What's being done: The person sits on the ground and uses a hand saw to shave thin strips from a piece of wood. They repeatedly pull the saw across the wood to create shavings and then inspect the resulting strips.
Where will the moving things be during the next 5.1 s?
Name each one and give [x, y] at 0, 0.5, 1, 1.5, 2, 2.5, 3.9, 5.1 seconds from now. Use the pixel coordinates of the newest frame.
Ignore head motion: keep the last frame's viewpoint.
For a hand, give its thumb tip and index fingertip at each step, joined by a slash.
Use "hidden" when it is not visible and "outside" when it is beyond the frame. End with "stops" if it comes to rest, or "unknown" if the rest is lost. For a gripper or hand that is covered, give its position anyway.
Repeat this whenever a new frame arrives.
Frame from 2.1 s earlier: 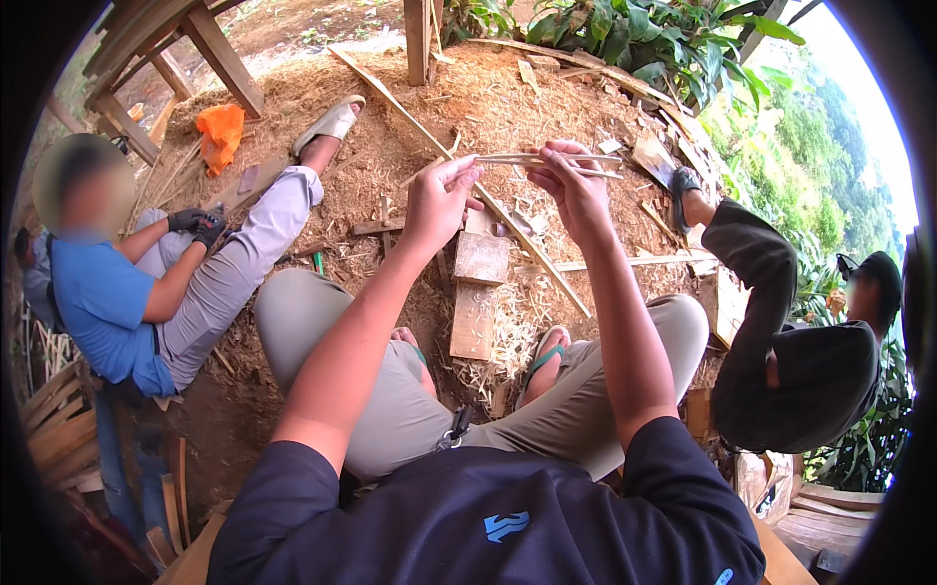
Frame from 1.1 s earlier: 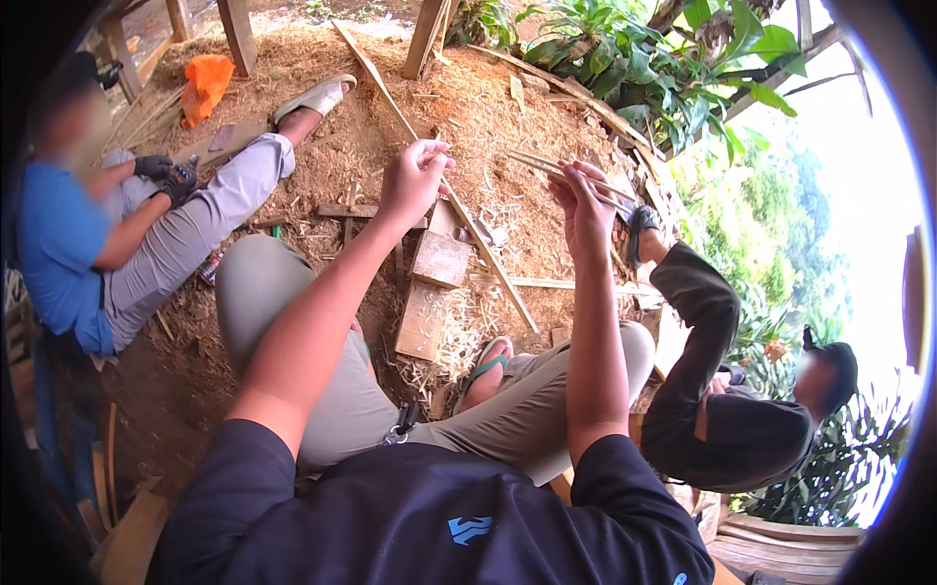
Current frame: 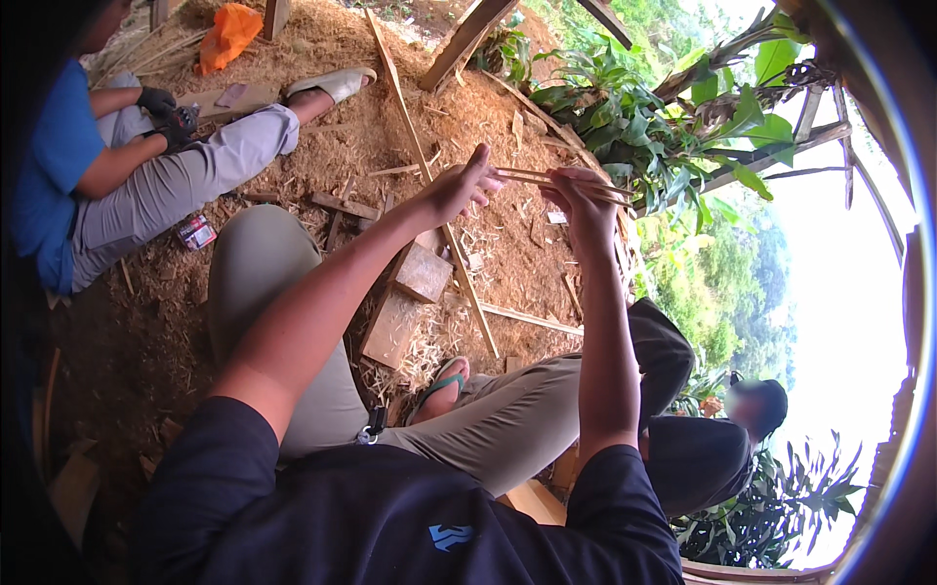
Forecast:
pair of thin wooden chopsticks: [564, 183] [571, 184] [566, 189] [599, 172] [572, 204] [539, 223] [630, 158] [499, 215]
left hand: [486, 145]/[493, 172] [482, 142]/[501, 175] [506, 180]/[505, 185] [482, 185]/[488, 184] [478, 182]/[483, 183] [484, 192]/[485, 190] [645, 184]/[639, 138] [480, 238]/[486, 225]
right hand: [560, 174]/[560, 170] [569, 180]/[567, 173] [562, 179]/[559, 173] [608, 172]/[612, 164] [574, 196]/[575, 189] [536, 211]/[535, 205] [613, 141]/[619, 105] [502, 206]/[503, 201]

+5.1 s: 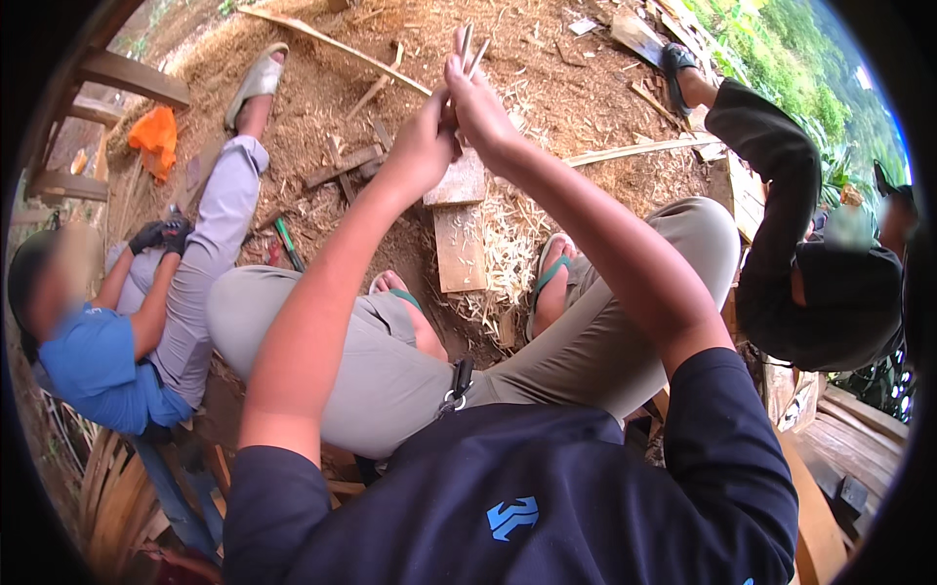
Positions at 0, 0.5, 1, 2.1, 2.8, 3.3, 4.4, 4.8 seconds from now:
pair of thin wooden chopsticks: [463, 76] [461, 71] hidden [475, 70] [472, 14] [489, 102] [522, 86] [516, 92]
left hand: [460, 117]/[462, 96] [451, 94]/[462, 81] outside [459, 111]/[481, 123] [443, 26]/outside [463, 112]/[474, 119] [494, 120]/[500, 126] [478, 122]/[486, 123]
right hand: [448, 68]/[462, 56] [434, 65]/[453, 36] [440, 6]/outside [458, 81]/[458, 52] [435, 9]/outside [475, 85]/[467, 84] [546, 34]/[537, 38] [499, 88]/[485, 87]

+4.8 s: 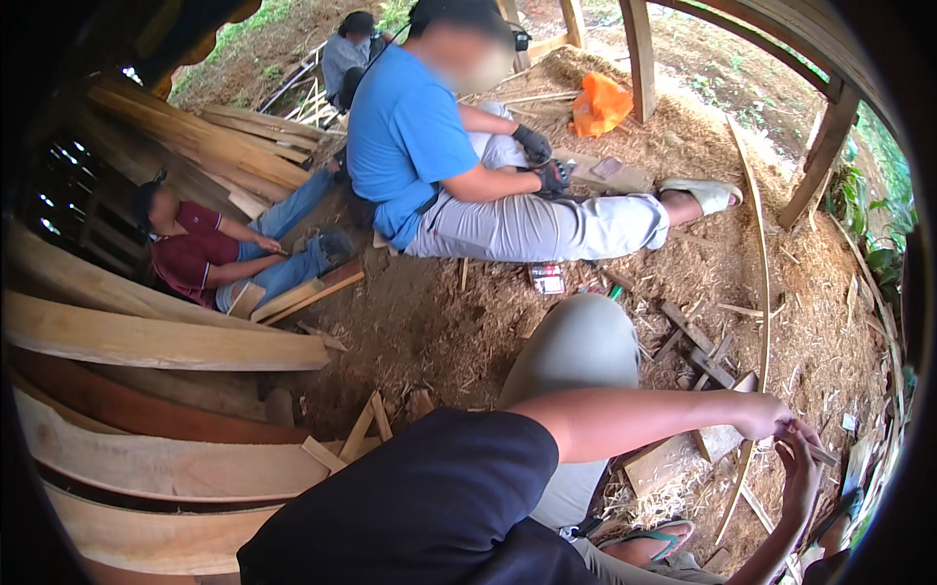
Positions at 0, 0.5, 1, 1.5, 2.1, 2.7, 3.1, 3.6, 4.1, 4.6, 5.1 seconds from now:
pair of thin wooden chopsticks: [805, 445] [760, 427] [757, 433] [830, 428] [809, 415] [803, 371] [786, 377] [774, 382] stops
left hand: [779, 435]/[777, 437] [769, 402]/[773, 391] [771, 394]/[772, 392] [803, 379]/[803, 378] [804, 374]/[804, 364] [801, 334]/[800, 327] [793, 361]/[793, 355] [786, 378]/[783, 370] [789, 388]/[781, 371] [783, 384]/[785, 373] [785, 380]/[781, 365]
right hand: [805, 434]/[800, 419] [750, 431]/[752, 427] [752, 428]/[751, 422] [835, 428]/[836, 417] [815, 414]/[816, 405] [813, 409]/[805, 404] [783, 405]/[766, 410] [757, 408]/[755, 402] [753, 413]/[757, 410] [753, 405]/[746, 391] [754, 403]/[757, 400]

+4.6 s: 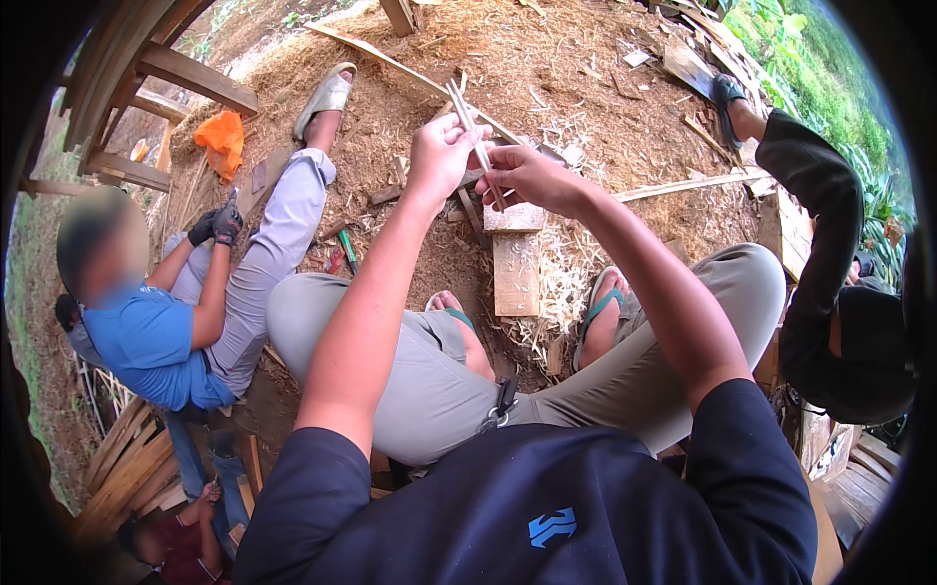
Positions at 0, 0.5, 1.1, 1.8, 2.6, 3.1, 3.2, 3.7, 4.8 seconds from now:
pair of thin wooden chopsticks: [477, 145] [472, 142] [474, 136] [475, 129] [487, 135] [481, 130] [485, 130] [488, 121] [496, 124]
left hand: [481, 126]/[479, 118] [479, 123]/[467, 118] [474, 118]/[466, 113] [474, 114]/[473, 118] [485, 113]/[487, 117] [481, 113]/[480, 119] [482, 114]/[481, 112] [487, 116]/[488, 108] [493, 109]/[499, 112]
right hand: [481, 172]/[467, 172] [479, 170]/[485, 163] [481, 158]/[486, 159] [489, 154]/[495, 149] [491, 158]/[495, 161] [489, 162]/[493, 156] [495, 158]/[497, 155] [500, 151]/[503, 152] [505, 144]/[497, 149]

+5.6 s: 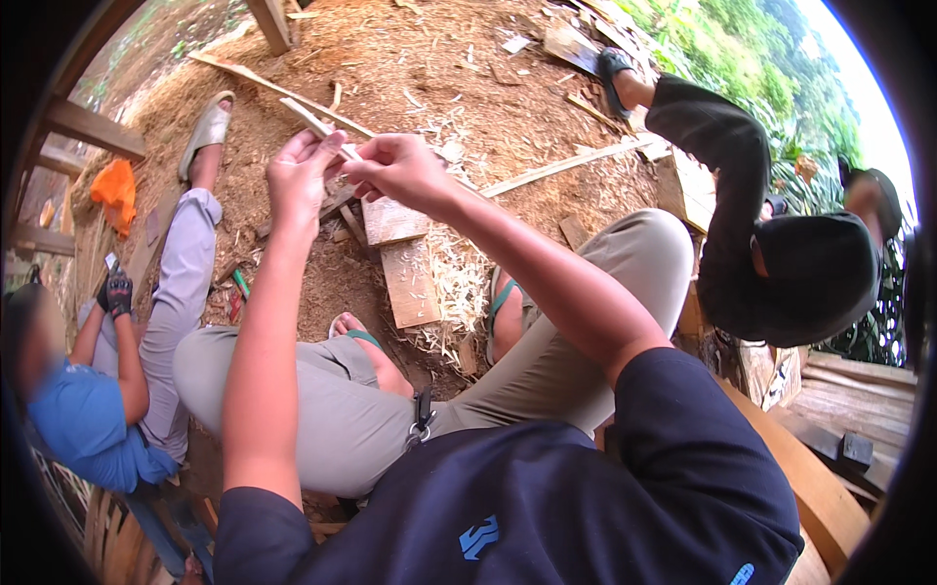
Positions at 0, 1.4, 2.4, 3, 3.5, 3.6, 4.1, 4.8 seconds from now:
pair of thin wooden chopsticks: [331, 137] [342, 148] [347, 157] [336, 152] [341, 160] [340, 159] [337, 151] [326, 145]
left hand: [335, 134]/[331, 129] [336, 127]/[340, 125] [348, 138]/[351, 144] [336, 133]/[339, 136] [342, 140]/[341, 139] [341, 140]/[339, 138] [333, 135]/[337, 131] [301, 126]/[264, 117]
right hand: [345, 170]/[352, 172] [356, 163]/[354, 172] [355, 169]/[355, 169] [361, 169]/[354, 169] [366, 182]/[360, 185] [366, 180]/[358, 181] [363, 172]/[359, 169] [357, 150]/[353, 136]

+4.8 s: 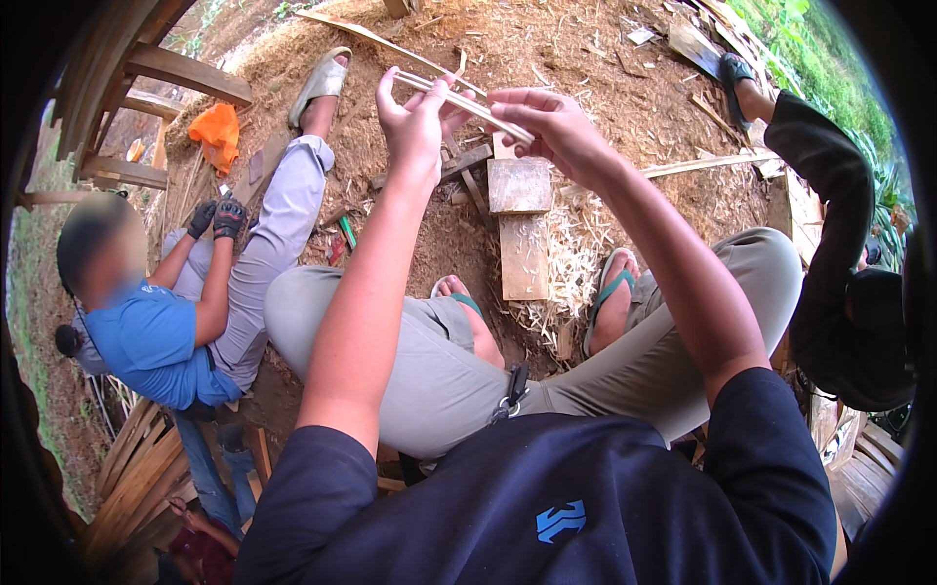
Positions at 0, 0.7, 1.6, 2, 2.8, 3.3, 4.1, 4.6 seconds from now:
pair of thin wooden chopsticks: [463, 105] [507, 127] [513, 132] [470, 100] [543, 75] [572, 74] [570, 86] [570, 106]
left hand: [439, 82]/[395, 70] [515, 113]/[480, 65] [514, 125]/[509, 98] [457, 78]/[442, 71] [457, 78]/[469, 83] [495, 105]/[492, 105] [530, 118]/[533, 130] [492, 103]/[493, 97]
right hand: [497, 115]/[491, 101] [537, 68]/[535, 96] [515, 91]/[548, 96] [491, 134]/[481, 122] [522, 65]/[507, 64] [560, 72]/[544, 68] [558, 71]/[541, 63] [559, 93]/[550, 98]

